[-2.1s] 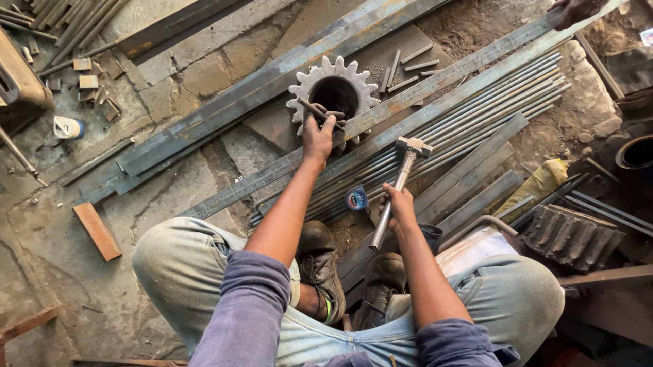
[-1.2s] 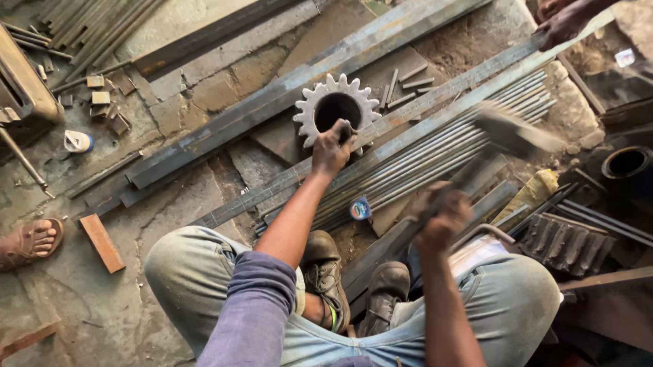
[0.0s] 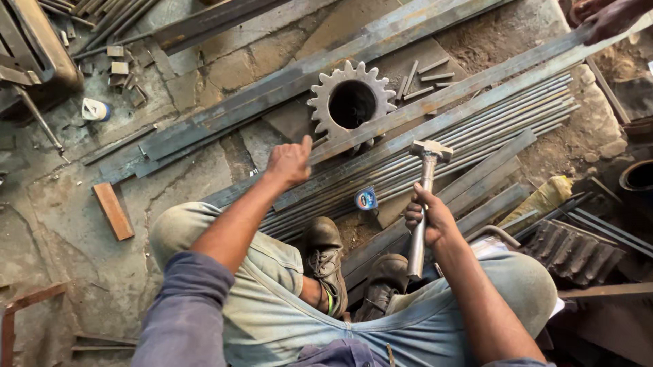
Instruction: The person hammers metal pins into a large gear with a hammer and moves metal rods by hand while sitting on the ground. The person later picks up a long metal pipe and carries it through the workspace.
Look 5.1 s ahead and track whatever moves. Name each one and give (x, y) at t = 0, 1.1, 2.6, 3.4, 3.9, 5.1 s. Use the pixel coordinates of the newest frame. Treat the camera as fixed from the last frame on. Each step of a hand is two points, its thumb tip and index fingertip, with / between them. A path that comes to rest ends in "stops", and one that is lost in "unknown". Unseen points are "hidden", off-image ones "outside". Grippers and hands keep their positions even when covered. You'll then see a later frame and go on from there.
steel hammer: (423, 199) (421, 196) outside (427, 187) (418, 184) (424, 191)
metal punch with rod handle: (314, 145) (341, 109) (380, 120) (303, 149) (317, 146) (341, 110)
long flat steel bar: (413, 112) (418, 105) (418, 105) (448, 102) (452, 96) (441, 97)
left hand: (307, 169)/(305, 138) (352, 115)/(338, 104) (380, 127)/(382, 114) (314, 176)/(298, 145) (315, 166)/(309, 142) (352, 109)/(343, 107)
right hand: (417, 184)/(417, 199) (413, 182)/(414, 194) outside/(608, 155) (417, 167)/(422, 174) (405, 170)/(408, 176) (413, 178)/(415, 186)

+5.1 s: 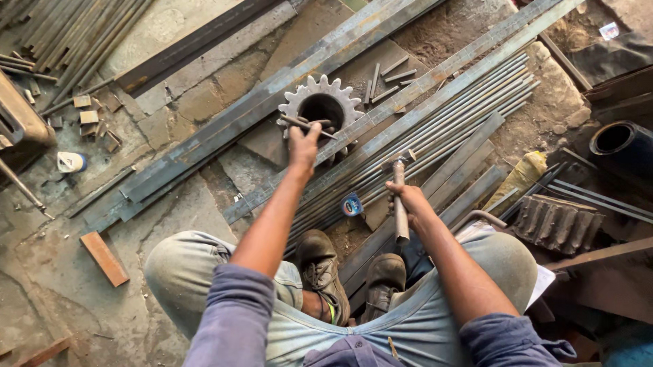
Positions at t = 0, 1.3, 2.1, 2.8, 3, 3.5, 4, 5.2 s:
steel hammer: (400, 194) (400, 195) (602, 233) (414, 187) (408, 197) stops
metal punch with rod handle: (308, 126) (326, 120) (346, 132) (310, 123) (271, 167) (293, 167) (280, 131) (319, 122)
long flat steel bar: (393, 106) (393, 106) (393, 106) (393, 106) (420, 90) (430, 84) (419, 88) (419, 88)
left hand: (318, 124)/(309, 123) (336, 121)/(325, 115) (354, 134)/(353, 125) (317, 138)/(302, 124) (281, 191)/(266, 169) (286, 183)/(281, 169) (299, 138)/(286, 134) (329, 122)/(314, 115)
right hand: (387, 183)/(391, 190) (387, 184)/(391, 192) (551, 201)/(513, 192) (399, 181)/(406, 188) (402, 173)/(406, 181) (394, 176)/(398, 186) stops

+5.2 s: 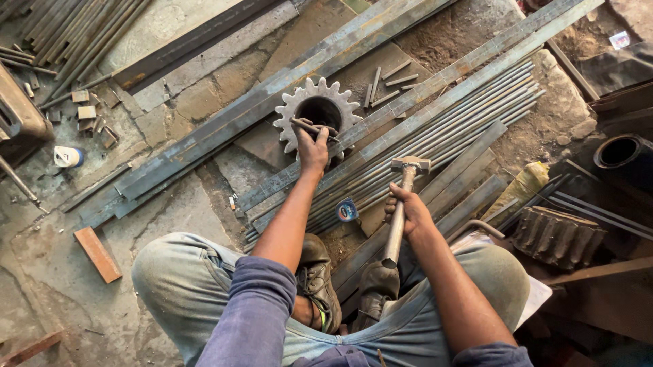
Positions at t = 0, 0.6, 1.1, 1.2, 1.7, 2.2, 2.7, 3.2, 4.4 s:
steel hammer: (401, 206) (401, 206) (400, 208) (400, 207) (399, 202) (572, 207) (400, 182) (390, 210) (387, 212)
metal punch with rod handle: (314, 128) (314, 127) (315, 129) (315, 128) (317, 126) (338, 134) (311, 127) (280, 178) (312, 135)
long flat steel bar: (413, 98) (413, 98) (413, 98) (413, 98) (413, 98) (413, 98) (413, 98) (410, 111) (424, 104)
left hand: (324, 129)/(309, 122) (325, 130)/(310, 122) (326, 130)/(312, 123) (326, 130)/(312, 123) (329, 129)/(314, 120) (347, 138)/(342, 128) (321, 136)/(315, 131) (270, 193)/(271, 175) (323, 135)/(311, 132)
right hand: (391, 184)/(394, 194) (391, 185)/(393, 194) (391, 185)/(393, 194) (391, 185)/(393, 194) (385, 188)/(390, 193) (507, 196)/(507, 191) (380, 183)/(391, 197) (378, 197)/(385, 203) (372, 201)/(380, 207)

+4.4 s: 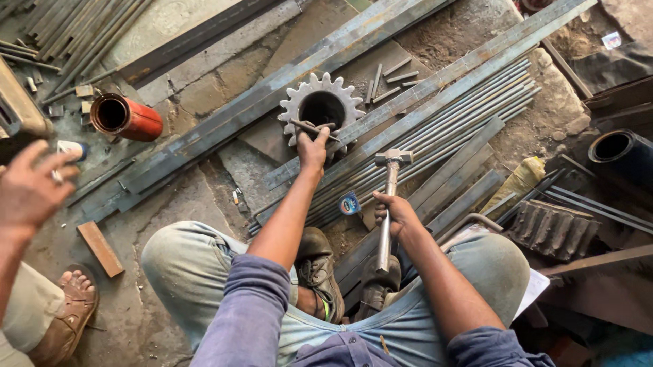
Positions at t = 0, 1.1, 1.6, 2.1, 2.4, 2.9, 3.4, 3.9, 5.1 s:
steel hammer: (389, 204) (389, 204) (599, 214) (400, 180) (403, 205) (377, 209) (390, 208) stops
metal punch with rod handle: (314, 129) (325, 124) (342, 141) (322, 131) (314, 142) (299, 161) (282, 144) (297, 136) (304, 133)
long flat steel bar: (423, 92) (423, 92) (423, 92) (423, 92) (460, 91) (451, 92) (450, 87) (436, 86) (423, 89)
left hand: (325, 129)/(313, 126) (337, 128)/(331, 124) (350, 142)/(346, 137) (332, 133)/(327, 124) (309, 169)/(301, 139) (298, 179)/(289, 163) (299, 150)/(280, 144) (308, 132)/(304, 129) (315, 132)/(310, 129)
right hand: (374, 193)/(381, 199) (373, 194)/(382, 198) (608, 243)/(553, 182) (381, 183)/(393, 195) (392, 186)/(400, 193) (367, 190)/(373, 197) (378, 192)/(387, 196) (376, 195)/(380, 201) (373, 195)/(378, 201)

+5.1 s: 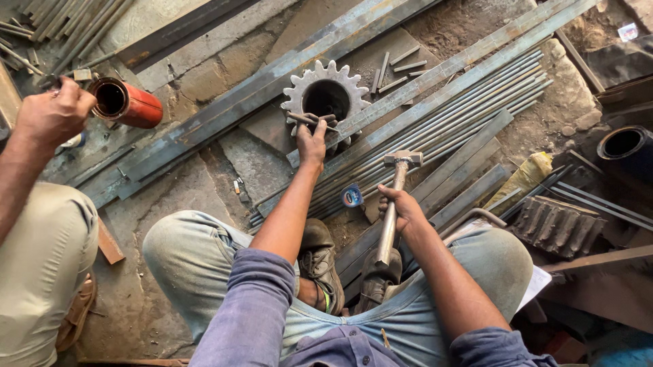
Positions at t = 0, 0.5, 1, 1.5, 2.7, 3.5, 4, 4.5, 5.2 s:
steel hammer: (394, 202) (394, 203) (394, 201) (566, 193) (393, 190) (391, 189) (390, 189) (392, 186) (382, 144)
metal punch with rod handle: (311, 121) (313, 122) (320, 118) (347, 129) (301, 130) (306, 122) (307, 123) (325, 119) (334, 131)
left hand: (323, 121)/(318, 118) (325, 122)/(319, 119) (334, 121)/(327, 116) (347, 135)/(353, 125) (318, 147)/(294, 135) (318, 127)/(307, 119) (318, 128)/(308, 119) (334, 127)/(327, 112) (342, 136)/(342, 125)
right hand: (380, 186)/(385, 192) (380, 187)/(385, 192) (380, 184)/(388, 190) (570, 225)/(538, 189) (378, 175)/(389, 185) (374, 179)/(385, 187) (372, 180)/(384, 188) (379, 173)/(387, 186) (383, 161)/(392, 171)

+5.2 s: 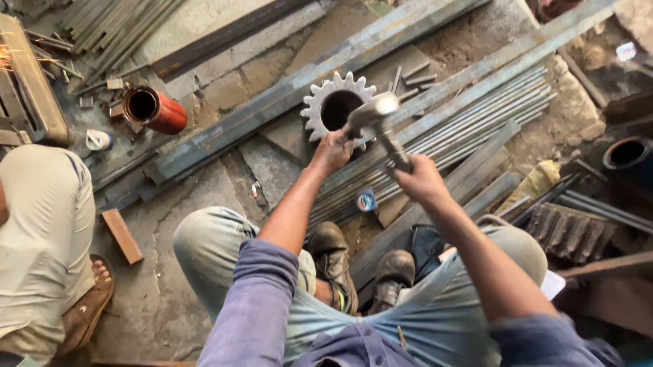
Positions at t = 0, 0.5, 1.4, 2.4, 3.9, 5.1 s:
steel hammer: (393, 148) (429, 192) (421, 194) (421, 194) hidden hidden
metal punch with rod handle: (345, 138) (324, 134) (294, 195) (301, 182) hidden hidden
long flat steel bar: (464, 80) (459, 86) (448, 122) (481, 78) (606, 76) outside
long flat steel bar: (454, 104) (454, 104) (454, 104) (454, 104) outside outside
left hand: (352, 142)/(353, 132) (335, 154)/(316, 137) (286, 217)/(286, 195) (305, 204)/(300, 184) (552, 169)/(525, 128) unknown
right hand: (393, 165)/(401, 176) (417, 190)/(425, 190) (368, 164)/(368, 163) (470, 110)/(463, 106) (529, 143)/(503, 137) outside

